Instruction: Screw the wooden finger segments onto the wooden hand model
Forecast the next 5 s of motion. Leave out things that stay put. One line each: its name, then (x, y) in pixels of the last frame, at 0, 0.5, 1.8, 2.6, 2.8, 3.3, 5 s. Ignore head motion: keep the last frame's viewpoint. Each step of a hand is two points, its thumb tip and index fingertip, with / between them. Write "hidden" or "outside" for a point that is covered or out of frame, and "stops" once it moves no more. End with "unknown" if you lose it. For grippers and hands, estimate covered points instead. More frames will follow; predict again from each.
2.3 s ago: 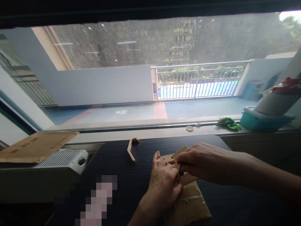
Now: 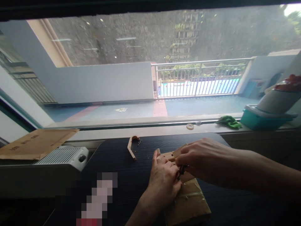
right hand: (190, 167)/(187, 174) (187, 164)/(186, 171) (186, 165)/(186, 171) (192, 167)/(190, 174) (188, 166)/(191, 173) (191, 165)/(195, 173) unknown

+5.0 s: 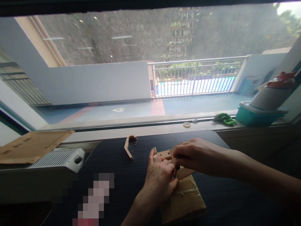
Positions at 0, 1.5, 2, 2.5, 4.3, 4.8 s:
left hand: (178, 177)/(178, 171) (178, 177)/(177, 173) (176, 178)/(175, 176) (177, 178)/(176, 175) stops

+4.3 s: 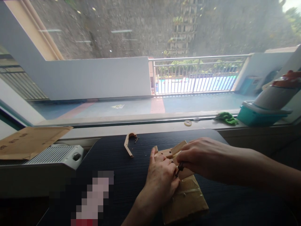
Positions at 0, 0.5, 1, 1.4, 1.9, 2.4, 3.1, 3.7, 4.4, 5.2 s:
small black screwdriver: (180, 167) (180, 165) (180, 164) (180, 163) (176, 160) (178, 161) (174, 160) (178, 162) (179, 158) (177, 157)
wooden hand model with finger segments: (172, 160) (172, 161) (172, 160) (179, 163) stops
left hand: (178, 176)/(179, 173) (179, 177)/(178, 173) (181, 174)/(180, 162) (184, 167)/(184, 164) (178, 161)/(178, 145) (182, 161)/(183, 151) (176, 162)/(179, 153) (176, 164)/(181, 152) (181, 158)/(183, 146) (180, 159)/(181, 144)

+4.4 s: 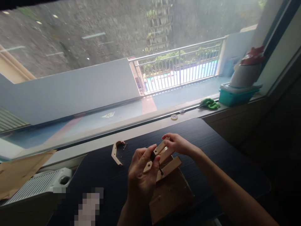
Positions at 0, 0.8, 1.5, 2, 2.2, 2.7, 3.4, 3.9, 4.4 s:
small black screwdriver: (155, 159) (153, 159) (155, 159) (156, 156) (156, 156) (158, 162) (155, 170) (161, 171) hidden
left hand: (157, 159)/(156, 146) (157, 159)/(155, 145) (158, 161)/(158, 149) (159, 159)/(158, 143) (160, 160)/(157, 145) (161, 171)/(163, 161) (162, 178)/(161, 180) stops
right hand: (165, 142)/(162, 140) (165, 142)/(162, 140) (164, 142)/(162, 141) (164, 141)/(162, 141) (166, 139)/(164, 135) (160, 159)/(155, 164) (156, 163)/(162, 166) (165, 166)/(168, 170) unknown

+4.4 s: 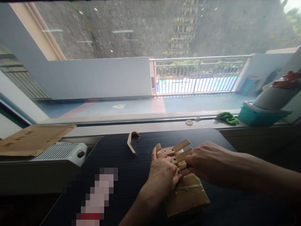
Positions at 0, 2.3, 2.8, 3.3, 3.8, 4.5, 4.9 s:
small black screwdriver: hidden (180, 168) (184, 165) (181, 165) stops

